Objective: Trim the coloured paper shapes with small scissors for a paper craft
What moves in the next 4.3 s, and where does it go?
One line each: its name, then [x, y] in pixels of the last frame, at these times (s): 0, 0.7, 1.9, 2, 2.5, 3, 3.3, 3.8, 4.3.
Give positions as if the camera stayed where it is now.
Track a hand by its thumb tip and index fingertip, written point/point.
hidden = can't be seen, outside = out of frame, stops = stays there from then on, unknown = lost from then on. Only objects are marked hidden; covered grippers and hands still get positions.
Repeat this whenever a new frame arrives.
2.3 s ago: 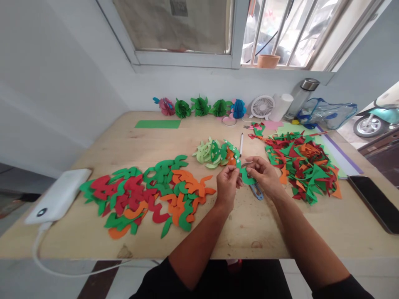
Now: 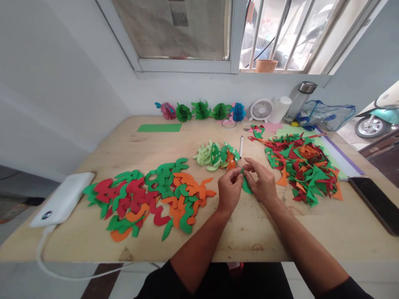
left hand: [244, 175]/[246, 169] [243, 177]/[246, 171] [243, 176]/[246, 171] [244, 176]/[246, 171] [244, 176]/[246, 172] [243, 177]/[245, 174] [243, 176]/[244, 173] [246, 181]/[248, 180] [246, 175]/[247, 179]
right hand: [246, 172]/[243, 160] [252, 169]/[249, 157] [250, 171]/[246, 160] [250, 170]/[247, 160] [252, 169]/[248, 161] [255, 167]/[252, 159] [253, 167]/[254, 155] [249, 169]/[249, 158] [251, 169]/[251, 158]

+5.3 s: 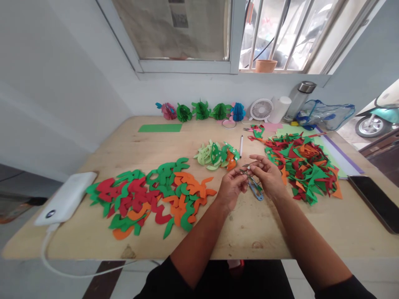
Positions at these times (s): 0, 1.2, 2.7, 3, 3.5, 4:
curved green paper shape with white dots: [247, 179] [244, 182] [241, 181] [242, 186] stops
left hand: [248, 176]/[246, 171] [240, 169]/[238, 172] [240, 169]/[238, 171] [244, 174]/[242, 176] stops
right hand: [251, 167]/[250, 158] [244, 178]/[241, 167] [247, 172]/[246, 160] [251, 168]/[251, 155] [249, 171]/[244, 161] [248, 172]/[242, 162]

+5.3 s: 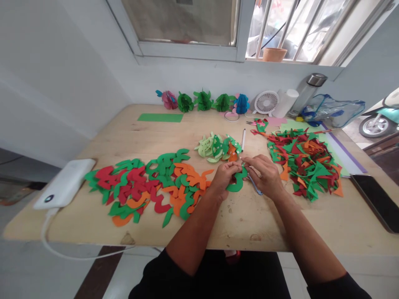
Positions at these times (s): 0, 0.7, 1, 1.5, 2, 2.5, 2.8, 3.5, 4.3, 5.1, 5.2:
curved green paper shape with white dots: [238, 180] [243, 178] [243, 174] [245, 175] [245, 178] [245, 177] [246, 178] stops
right hand: [249, 168]/[240, 162] [252, 163]/[251, 151] [253, 164]/[253, 150] [249, 164]/[250, 153] [251, 166]/[250, 152] [249, 164]/[250, 152] [248, 165]/[252, 150] [251, 166]/[250, 151] [249, 165]/[247, 155] stops

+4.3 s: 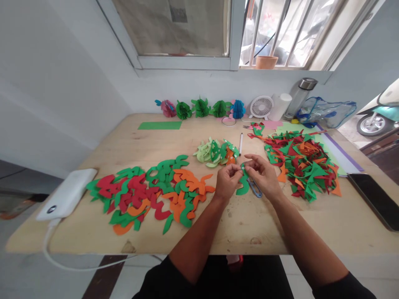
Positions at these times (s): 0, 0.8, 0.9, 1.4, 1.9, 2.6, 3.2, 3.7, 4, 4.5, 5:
curved green paper shape with white dots: [244, 183] [243, 182] [244, 184] [244, 183] [247, 180] [248, 175] [241, 166] stops
left hand: [244, 172]/[242, 174] [242, 168]/[241, 172] [242, 169]/[240, 172] [243, 168]/[242, 173] [252, 173]/[247, 178] [247, 173]/[245, 175] [239, 166]/[238, 165] [241, 167]/[240, 170] stops
right hand: [246, 168]/[244, 158] [245, 170]/[244, 159] [245, 170]/[244, 159] [247, 168]/[245, 159] [250, 165]/[250, 156] [256, 159]/[256, 154] [247, 165]/[245, 168] [247, 165]/[246, 170] stops

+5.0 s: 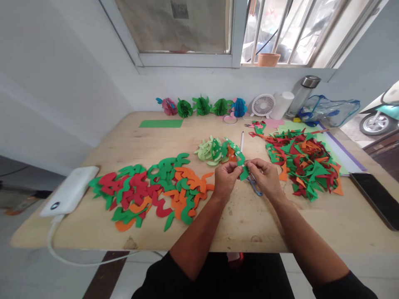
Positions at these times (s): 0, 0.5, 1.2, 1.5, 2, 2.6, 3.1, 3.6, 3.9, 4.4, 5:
curved green paper shape with white dots: [243, 166] [243, 166] [243, 164] [241, 164] [238, 163] [271, 197] [271, 199] [271, 200] [270, 200] [263, 192] [246, 172]
small black scissors: hidden hidden hidden hidden [248, 169] [249, 172] [248, 172] [249, 172] [246, 171] [247, 167] [256, 159]
left hand: [244, 166]/[242, 169] [244, 168]/[242, 170] [245, 167]/[244, 169] [241, 165]/[239, 168] [236, 164]/[233, 166] [266, 200]/[262, 199] [267, 201]/[263, 201] [267, 203]/[263, 202] [267, 202]/[263, 200] [261, 192]/[256, 192] [242, 172]/[241, 174]
right hand: [248, 165]/[245, 169] [250, 166]/[246, 169] [245, 167]/[248, 171] [250, 162]/[249, 167] [253, 168]/[249, 167] [253, 170]/[248, 169] [254, 170]/[248, 169] [254, 170]/[247, 166] [253, 170]/[248, 164] [252, 171]/[248, 162] [258, 159]/[258, 151]

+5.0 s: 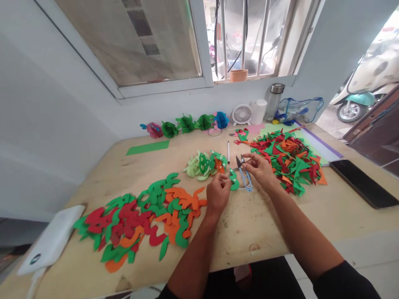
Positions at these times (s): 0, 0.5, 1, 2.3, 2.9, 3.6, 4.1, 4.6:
curved green paper shape with white dots: [234, 179] [229, 180] [231, 186] [230, 188] [231, 187] [231, 188] [231, 186] [232, 183]
small black scissors: [241, 165] [229, 171] [229, 171] [227, 175] [228, 174] [227, 174] [227, 176] [232, 169]
left hand: [231, 181]/[230, 182] [228, 174]/[229, 177] [225, 174]/[222, 173] [224, 177]/[226, 177] [224, 178]/[227, 176] [224, 178]/[226, 177] [224, 178]/[225, 179] [224, 175]/[224, 178]
right hand: [242, 165]/[242, 158] [231, 174]/[233, 174] [233, 176]/[235, 180] [230, 179]/[230, 183] [231, 180]/[231, 182] [231, 179]/[230, 182] [231, 179]/[231, 183] [237, 172]/[238, 176]

